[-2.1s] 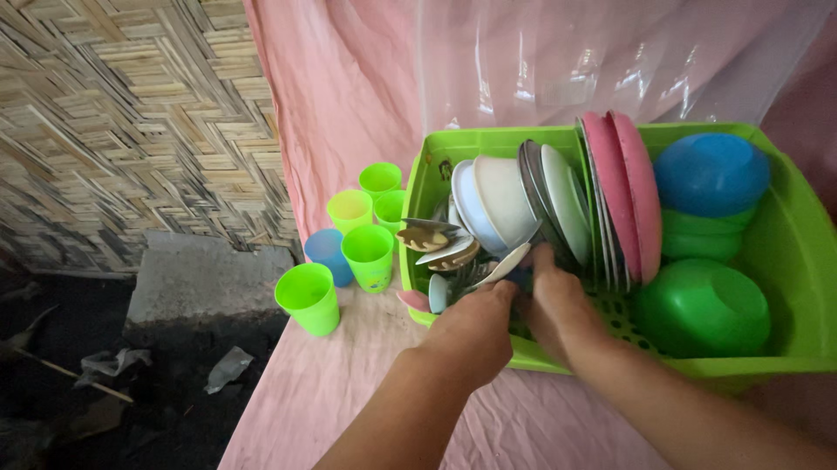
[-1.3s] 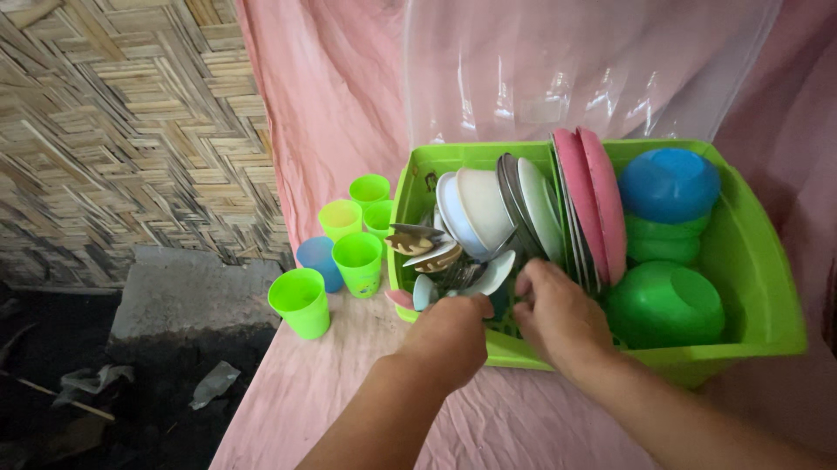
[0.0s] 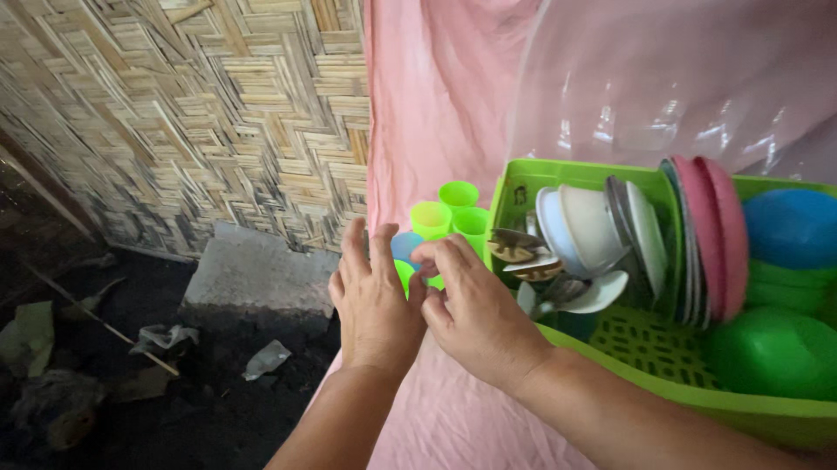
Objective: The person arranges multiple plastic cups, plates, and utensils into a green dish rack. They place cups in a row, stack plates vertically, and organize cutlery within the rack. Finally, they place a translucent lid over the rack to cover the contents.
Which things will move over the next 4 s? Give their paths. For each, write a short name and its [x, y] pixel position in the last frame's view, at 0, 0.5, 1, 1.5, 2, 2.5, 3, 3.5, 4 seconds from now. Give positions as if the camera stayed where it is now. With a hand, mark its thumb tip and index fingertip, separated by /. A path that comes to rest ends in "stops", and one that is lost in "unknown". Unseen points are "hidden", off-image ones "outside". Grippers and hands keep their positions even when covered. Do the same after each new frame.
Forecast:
green plastic cup: [402, 275] [402, 275] [382, 287] [384, 290] [383, 297] [385, 319] [384, 298] [429, 257] [566, 256]
left hand: [416, 283]/[388, 226] [380, 304]/[335, 239] [388, 319]/[379, 272] [377, 330]/[382, 301] [379, 321]/[378, 312] [390, 296]/[367, 311] [348, 271]/[377, 296] [373, 213]/[402, 235] [517, 228]/[552, 252]
right hand: [431, 293]/[417, 260] [412, 289]/[387, 254] [407, 303]/[387, 287] [403, 311]/[384, 294] [400, 316]/[387, 284] [379, 323]/[390, 251] [379, 335]/[401, 265] [418, 306]/[453, 234] [562, 319]/[627, 248]

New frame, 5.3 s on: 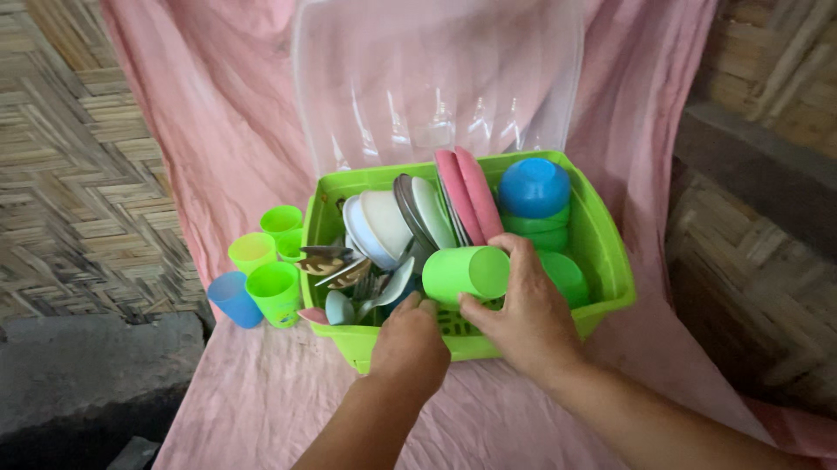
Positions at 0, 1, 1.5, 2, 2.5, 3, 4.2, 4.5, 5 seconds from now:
green plastic cup: [466, 274] [432, 265] [403, 267] [391, 264] [405, 260] [393, 282] [400, 289] [390, 287] [390, 287]
white rice paddle: [395, 282] [373, 260] [365, 252] [363, 250] [360, 251] [356, 252] [367, 252] stops
left hand: [430, 333]/[435, 313] [386, 325]/[384, 308] [375, 317]/[374, 297] [368, 317]/[371, 296] [361, 316]/[367, 301] [362, 316]/[367, 300] [365, 329]/[368, 308] [368, 322]/[373, 304] [364, 317]/[373, 305]
right hand: [463, 297]/[498, 241] [425, 273]/[456, 220] [404, 279]/[418, 224] [385, 276]/[402, 224] [404, 262]/[431, 220] [396, 293]/[412, 251] [423, 313]/[419, 271] [419, 285]/[424, 261] [412, 259]/[420, 243]

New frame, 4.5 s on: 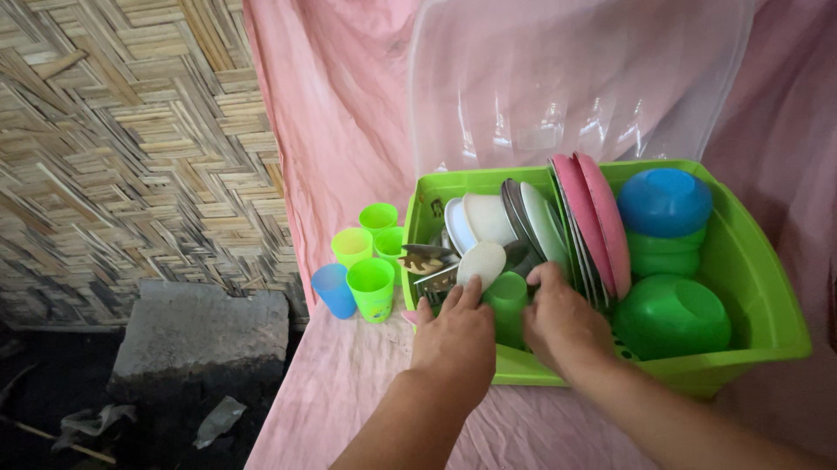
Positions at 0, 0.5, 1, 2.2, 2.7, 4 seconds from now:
left hand: [478, 341]/[483, 322] [475, 335]/[484, 323] [413, 269]/[419, 255] [288, 326]/[271, 276] [313, 319]/[291, 279] [353, 316]/[319, 276]
right hand: [531, 307]/[538, 281] [531, 280]/[541, 263] [476, 258]/[485, 236] [328, 331]/[304, 301] [335, 326]/[313, 295] [345, 310]/[328, 282]

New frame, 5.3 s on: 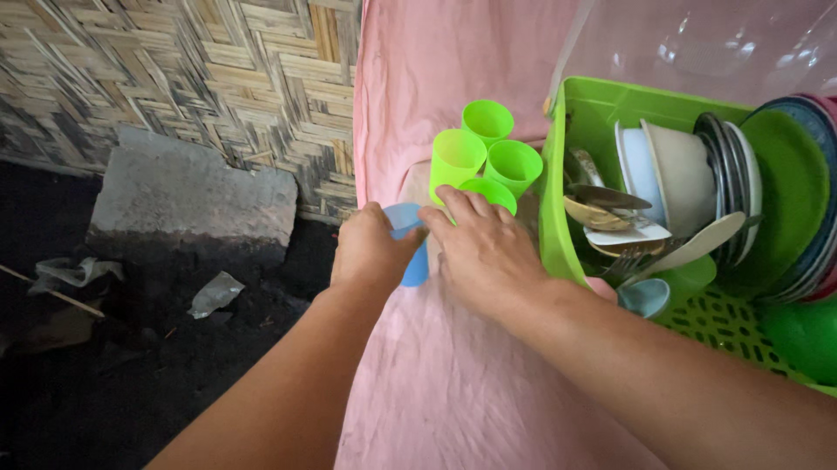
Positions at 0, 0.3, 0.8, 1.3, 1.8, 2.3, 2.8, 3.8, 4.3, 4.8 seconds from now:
blue plastic cup: [409, 244] [420, 261] [446, 257] [528, 246] [664, 227] [834, 257] outside outside [813, 365] [774, 362]
left hand: [423, 234]/[385, 229] [417, 219]/[388, 247] [403, 220]/[413, 245] [461, 182]/[458, 216] [570, 153]/[559, 186] [738, 165]/[689, 199] outside [775, 346]/[769, 319] [715, 363]/[723, 324] [689, 371]/[694, 329]
right hand: [449, 253]/[427, 211] [436, 274]/[431, 208] [459, 286]/[472, 232] [530, 297]/[564, 223] [658, 289]/[744, 212] [791, 313]/outside outside outside [798, 392]/outside [761, 385]/[784, 313]

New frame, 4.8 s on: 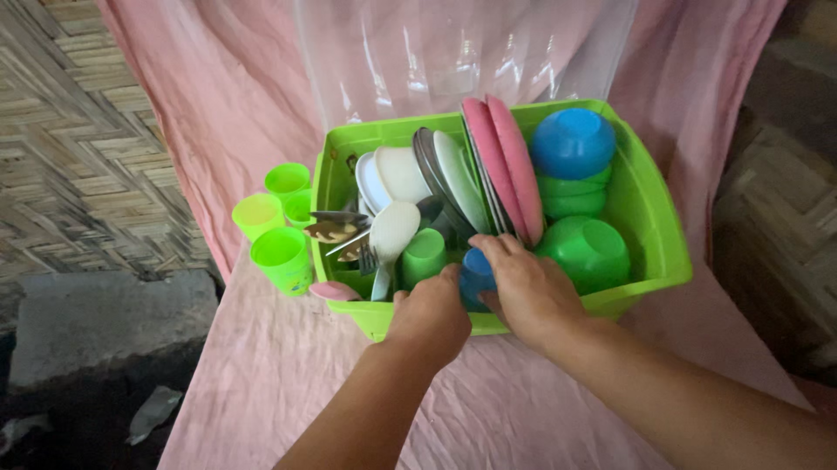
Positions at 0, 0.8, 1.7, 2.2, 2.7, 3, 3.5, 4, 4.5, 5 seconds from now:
blue plastic cup: [477, 277] [471, 278] [470, 269] [476, 270] [476, 266] stops
left hand: [450, 307]/[456, 274] [446, 313]/[463, 290] [465, 323]/[466, 292] [468, 314]/[470, 295] [446, 253]/[447, 240] [380, 229]/[378, 202] [251, 261]/[240, 228] [200, 282]/[182, 247] [212, 304]/[197, 255] [244, 299]/[227, 245]
right hand: [486, 297]/[474, 240] [487, 289]/[465, 243] [500, 277]/[470, 248] [503, 280]/[476, 243] [456, 249]/[447, 214] [404, 232]/[400, 197] [290, 256]/[280, 226] [240, 275]/[225, 255] [267, 269]/[252, 247] [283, 272]/[266, 240]

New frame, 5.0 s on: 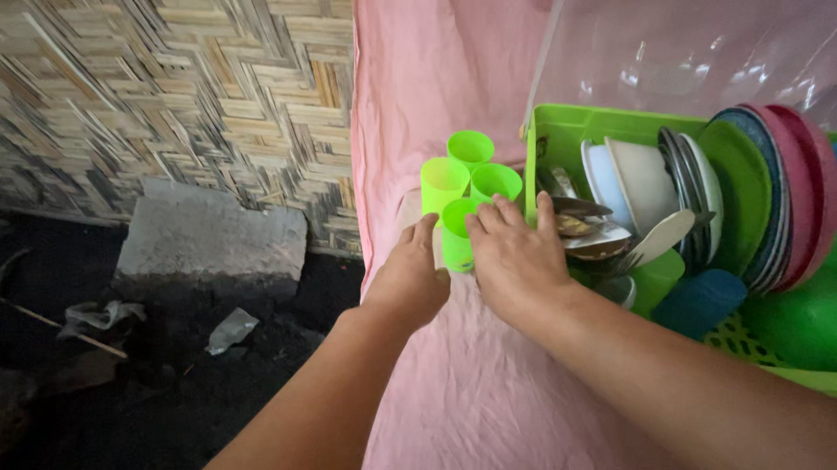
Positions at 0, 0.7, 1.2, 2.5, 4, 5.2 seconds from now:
green plastic cup with cartoon print: [459, 234] [456, 237] [459, 233] [456, 275] [632, 150] outside
left hand: [439, 274]/[432, 212] [440, 276]/[443, 227] [438, 276]/[442, 237] [466, 267]/[422, 209] [698, 164]/[636, 105] [797, 234]/[763, 192]
right hand: [489, 258]/[475, 218] [476, 257]/[463, 234] [466, 255]/[466, 249] [461, 234]/[457, 223] [704, 137]/[710, 109] outside

